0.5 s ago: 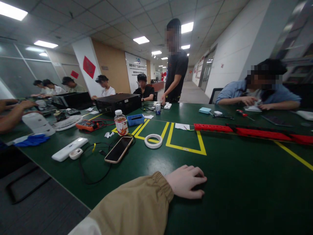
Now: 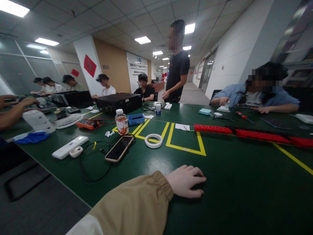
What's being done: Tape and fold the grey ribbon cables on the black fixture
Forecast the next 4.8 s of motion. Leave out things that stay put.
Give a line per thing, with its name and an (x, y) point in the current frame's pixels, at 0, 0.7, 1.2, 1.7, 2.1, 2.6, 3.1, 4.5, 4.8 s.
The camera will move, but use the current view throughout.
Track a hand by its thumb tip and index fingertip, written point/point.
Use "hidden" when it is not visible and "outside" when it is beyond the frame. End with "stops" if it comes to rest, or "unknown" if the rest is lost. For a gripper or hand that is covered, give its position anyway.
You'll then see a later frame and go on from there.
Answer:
grey ribbon cable: hidden (232, 189) (252, 185) (254, 185) (248, 183) (247, 183) (249, 183) (246, 184) (242, 173)
left hand: (205, 195)/(209, 181) (195, 158)/(199, 166) (189, 152)/(191, 157) (191, 154)/(199, 161) (185, 148)/(192, 160) (177, 145)/(193, 162) (198, 160)/(199, 168) (197, 162)/(197, 173) (191, 154)/(188, 165)

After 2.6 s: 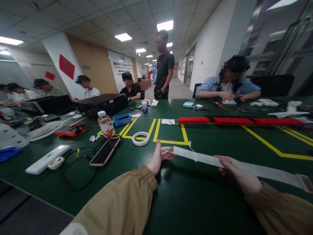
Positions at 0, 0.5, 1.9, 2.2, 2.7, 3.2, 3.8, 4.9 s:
grey ribbon cable: (219, 162) (220, 162) (218, 163) (214, 154) (216, 161) (217, 166) (212, 175) (205, 176)
left hand: (159, 138)/(176, 152) (178, 150)/(181, 157) (178, 151)/(180, 161) (173, 145)/(172, 156) (173, 146)/(172, 156) (173, 148)/(177, 156) (186, 162)/(182, 167) (190, 172)/(188, 159)
right hand: (218, 157)/(214, 156) (220, 155)/(214, 156) (217, 158)/(212, 158) (219, 168)/(216, 148) (219, 163)/(210, 161) (216, 166)/(215, 173) (210, 174)/(217, 185) (203, 171)/(198, 161)

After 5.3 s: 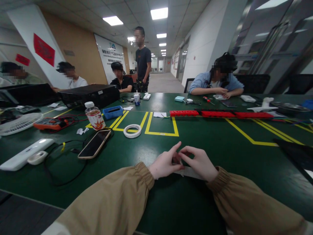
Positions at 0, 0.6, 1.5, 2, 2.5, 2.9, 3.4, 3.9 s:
grey ribbon cable: (195, 174) (195, 171) (206, 173) (206, 173) (204, 163) (205, 165) (204, 170) (191, 163)
flat black fixture: (299, 161) (299, 161) (299, 161) (272, 148) (261, 143) (197, 135) (178, 161) (176, 161)
left hand: (184, 169)/(181, 142) (184, 166)/(182, 146) (184, 163)/(182, 165) (182, 160)/(182, 163) (182, 160)/(183, 158) (181, 164)/(184, 157) (177, 161)/(178, 158) (172, 163)/(170, 165)
right hand: (180, 154)/(179, 157) (183, 151)/(182, 154) (222, 134)/(225, 129) unknown

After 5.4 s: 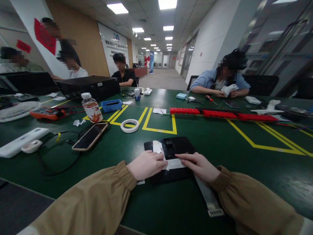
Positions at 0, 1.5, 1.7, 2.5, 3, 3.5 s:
grey ribbon cable: (185, 164) (184, 163) (184, 163) (186, 163) (189, 165) (192, 162)
flat black fixture: (171, 159) (171, 159) (171, 159) (171, 158) (177, 156) (181, 153)
left hand: (165, 167)/(166, 165) (163, 161)/(162, 152) (167, 164)/(162, 148) (171, 186)/(166, 154) (167, 174)/(170, 154) (169, 167)/(174, 157)
right hand: (182, 160)/(175, 156) (182, 159)/(178, 158) (182, 159)/(177, 158) (178, 176)/(172, 152) (182, 158)/(177, 152) (180, 172)/(177, 148)

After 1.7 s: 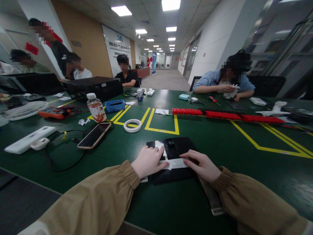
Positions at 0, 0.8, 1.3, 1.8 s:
grey ribbon cable: (186, 163) (189, 164) (191, 165) (194, 162)
flat black fixture: (173, 159) (173, 158) (179, 157) (183, 153)
left hand: (169, 164)/(164, 148) (173, 186)/(169, 154) (170, 173)/(172, 154) (171, 167)/(177, 157)
right hand: (184, 159)/(180, 158) (181, 176)/(174, 152) (185, 158)/(179, 152) (182, 172)/(180, 148)

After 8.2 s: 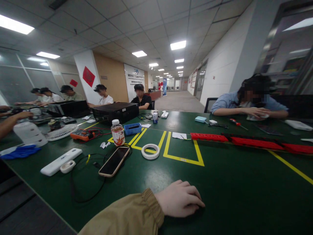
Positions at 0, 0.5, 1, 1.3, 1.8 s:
grey ribbon cable: hidden hidden (238, 199) (235, 204) (231, 189)
left hand: (198, 209)/(205, 206) (199, 203)/(205, 203) (195, 180)/(198, 186) (183, 165)/(186, 182) (179, 165)/(184, 181)

